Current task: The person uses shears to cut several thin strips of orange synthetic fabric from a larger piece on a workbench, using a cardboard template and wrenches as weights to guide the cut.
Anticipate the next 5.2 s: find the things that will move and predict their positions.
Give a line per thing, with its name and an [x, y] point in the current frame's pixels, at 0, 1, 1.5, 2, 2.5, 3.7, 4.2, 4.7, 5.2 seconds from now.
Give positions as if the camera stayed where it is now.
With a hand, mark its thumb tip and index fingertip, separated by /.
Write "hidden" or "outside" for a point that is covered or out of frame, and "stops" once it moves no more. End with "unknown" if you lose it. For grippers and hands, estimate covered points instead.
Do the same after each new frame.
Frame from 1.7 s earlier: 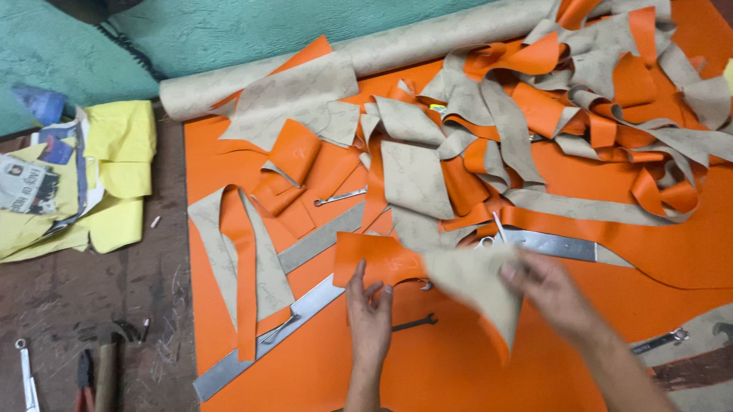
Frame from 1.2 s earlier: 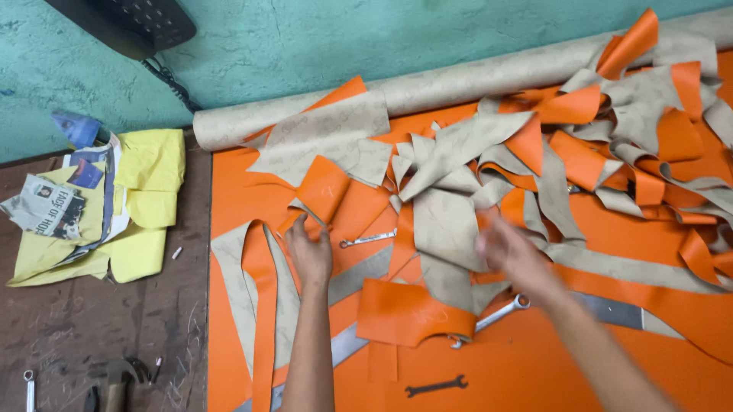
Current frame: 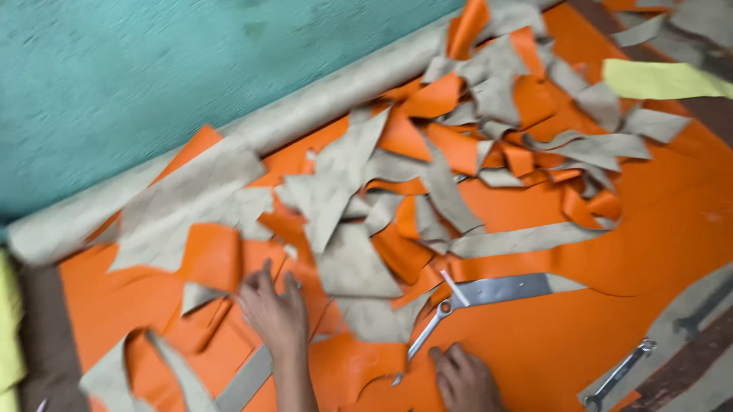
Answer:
notched orange fabric piece with chalk mark: [355, 366] [309, 349] [381, 405] outside [353, 179] stops
long grey-backed fabric strip: [708, 387] [708, 387] [708, 387] [708, 387] [708, 387] [708, 387] outside [683, 256] [498, 101]
left hand: [290, 274]/[263, 258] [388, 349]/[376, 325] outside outside/[402, 398] [384, 367]/[358, 349] outside [687, 383]/[667, 349] outside/[730, 282] [581, 203]/[572, 184]
right hand: [441, 377]/[436, 349] outside/[484, 397] outside/[487, 393] outside [430, 320]/[429, 289] outside outside outside [666, 136]/[664, 123]

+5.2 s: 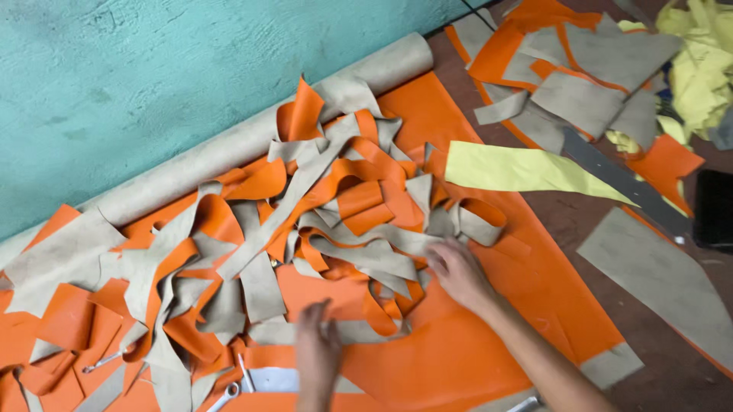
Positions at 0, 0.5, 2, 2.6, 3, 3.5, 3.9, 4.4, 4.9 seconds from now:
wide orange fabric band with chalk squiggle: [364, 206] [364, 193] [297, 372] [395, 224] stops
tapered grey template piece: hidden hidden hidden hidden hidden [316, 350] [239, 388] outside outside
left hand: [332, 321]/[326, 300] [370, 209]/[345, 185] [154, 387]/[95, 375] [243, 331]/[229, 314] [277, 331]/[261, 322] [273, 349]/[265, 349] outside outside outside
right hand: [430, 258]/[428, 244] [444, 268]/[439, 248] [448, 384]/[428, 356] [492, 263]/[496, 240] [428, 322]/[422, 306] [356, 346]/[339, 298] [352, 341]/[356, 339] outside outside

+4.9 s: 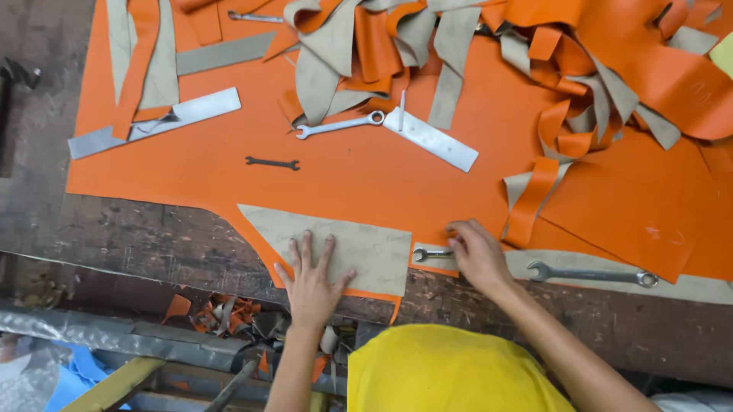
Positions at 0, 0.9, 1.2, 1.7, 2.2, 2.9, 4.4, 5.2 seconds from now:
shiny chrome combination wrench: [441, 254] [441, 254] [441, 254] [441, 254] [453, 258] [452, 259] [331, 262] [331, 262]
matte silver ratchet wrench: [339, 125] [339, 125] [339, 125] [339, 125] [339, 125] [339, 125] [339, 125] [340, 149]
left hand: [350, 271]/[327, 236] [295, 284]/[273, 257] [297, 285]/[273, 257] [298, 287]/[269, 257] [323, 286]/[295, 259] [331, 287]/[296, 257] [294, 278]/[268, 260] [268, 264]/[233, 233]
right hand: [451, 241]/[449, 228] [392, 292]/[389, 263] [392, 297]/[391, 268] [392, 299]/[390, 270] [459, 268]/[461, 243] [464, 263]/[467, 254] [437, 195]/[436, 185] [346, 150]/[345, 141]

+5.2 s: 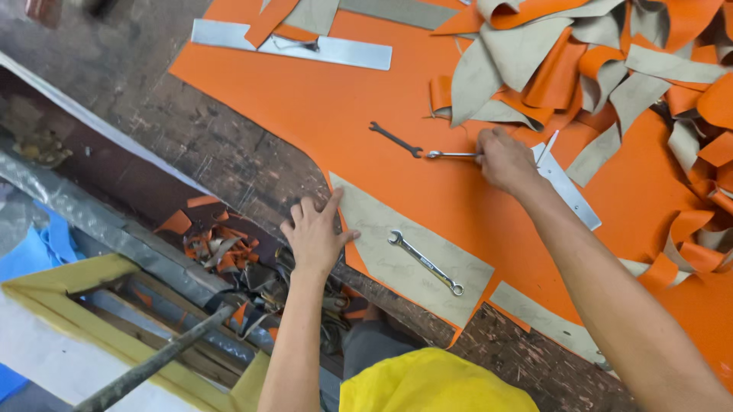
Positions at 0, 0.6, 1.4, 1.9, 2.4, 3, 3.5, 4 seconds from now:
matte silver ratchet wrench: [467, 154] [403, 234] [387, 228] stops
small black open-end wrench: [396, 140] [396, 140] [396, 140] [394, 139] [388, 187] [371, 207] [366, 205] [366, 205]
left hand: [356, 237]/[335, 191] [358, 237]/[338, 188] [336, 244]/[327, 229] [384, 278]/[364, 253] [364, 260]/[351, 239] [369, 234]/[358, 209] [374, 256]/[365, 237] [478, 371]/[487, 351]
right hand: [476, 159]/[480, 149] [410, 246]/[409, 234] [435, 170]/[435, 159] [412, 140]/[419, 138] [403, 200]/[405, 194] [390, 219]/[383, 209] [470, 221]/[468, 208] [693, 349]/[676, 340]

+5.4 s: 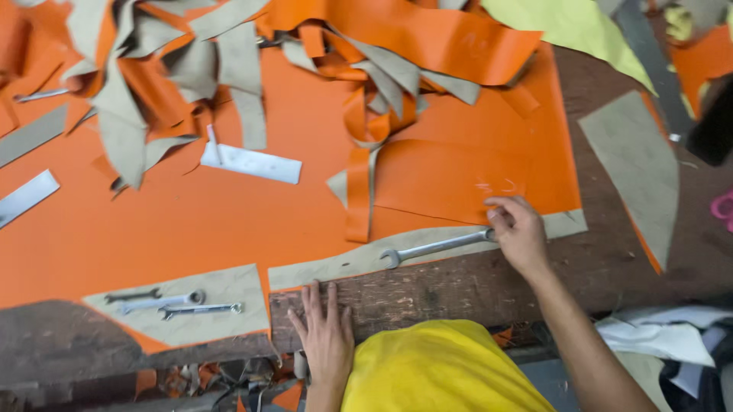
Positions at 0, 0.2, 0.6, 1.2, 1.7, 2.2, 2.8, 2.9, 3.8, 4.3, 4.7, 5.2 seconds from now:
large steel combination wrench: [441, 246] [441, 246] [441, 242] [448, 241] [446, 242] [437, 245] [505, 234] [507, 234] [520, 230] stops
left hand: [348, 309]/[331, 283] [355, 303]/[345, 277] [419, 275]/[420, 250] [439, 259]/[436, 240] [431, 259]/[429, 244] [415, 262]/[409, 246] [418, 265]/[411, 244] [418, 264]/[411, 243] [325, 286]/[318, 272] [292, 316]/[284, 283] [293, 323]/[280, 283] [288, 324]/[276, 288]
right hand: [490, 213]/[487, 203] [462, 208]/[458, 194] [560, 223]/[567, 200] [573, 236]/[576, 209] [577, 231]/[580, 209] [493, 244]/[488, 229] [566, 228]/[563, 210] [566, 229]/[563, 210] [429, 259]/[414, 245] [383, 266]/[364, 254] [379, 272]/[361, 254] [376, 275]/[359, 254]

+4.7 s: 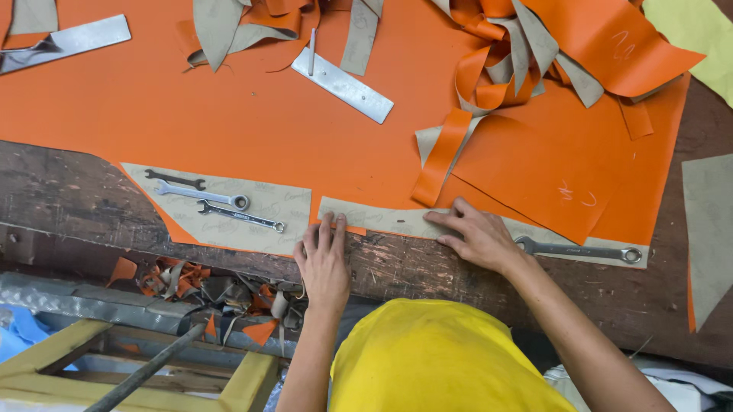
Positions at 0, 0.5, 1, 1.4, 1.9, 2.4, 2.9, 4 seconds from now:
shiny chrome combination wrench: [240, 216] [240, 216] [240, 216] [240, 216] [240, 227] [359, 215] [362, 214] hidden
short flat metal plate: [342, 85] [342, 85] [342, 85] [342, 85] [342, 85] [342, 85] [342, 85] [257, 227]
left hand: [336, 260]/[338, 217] [332, 260]/[334, 220] [332, 254]/[328, 219] [333, 259]/[331, 233] [346, 251]/[331, 222] [331, 261]/[327, 221] [334, 263]/[326, 226] [255, 252]/[205, 244]
right hand: [441, 241]/[428, 217] [439, 242]/[428, 216] [317, 184]/[307, 172] [285, 211]/[280, 200] [270, 237]/[263, 221] [389, 226]/[380, 214] [385, 212]/[377, 198] [284, 230]/[277, 221]

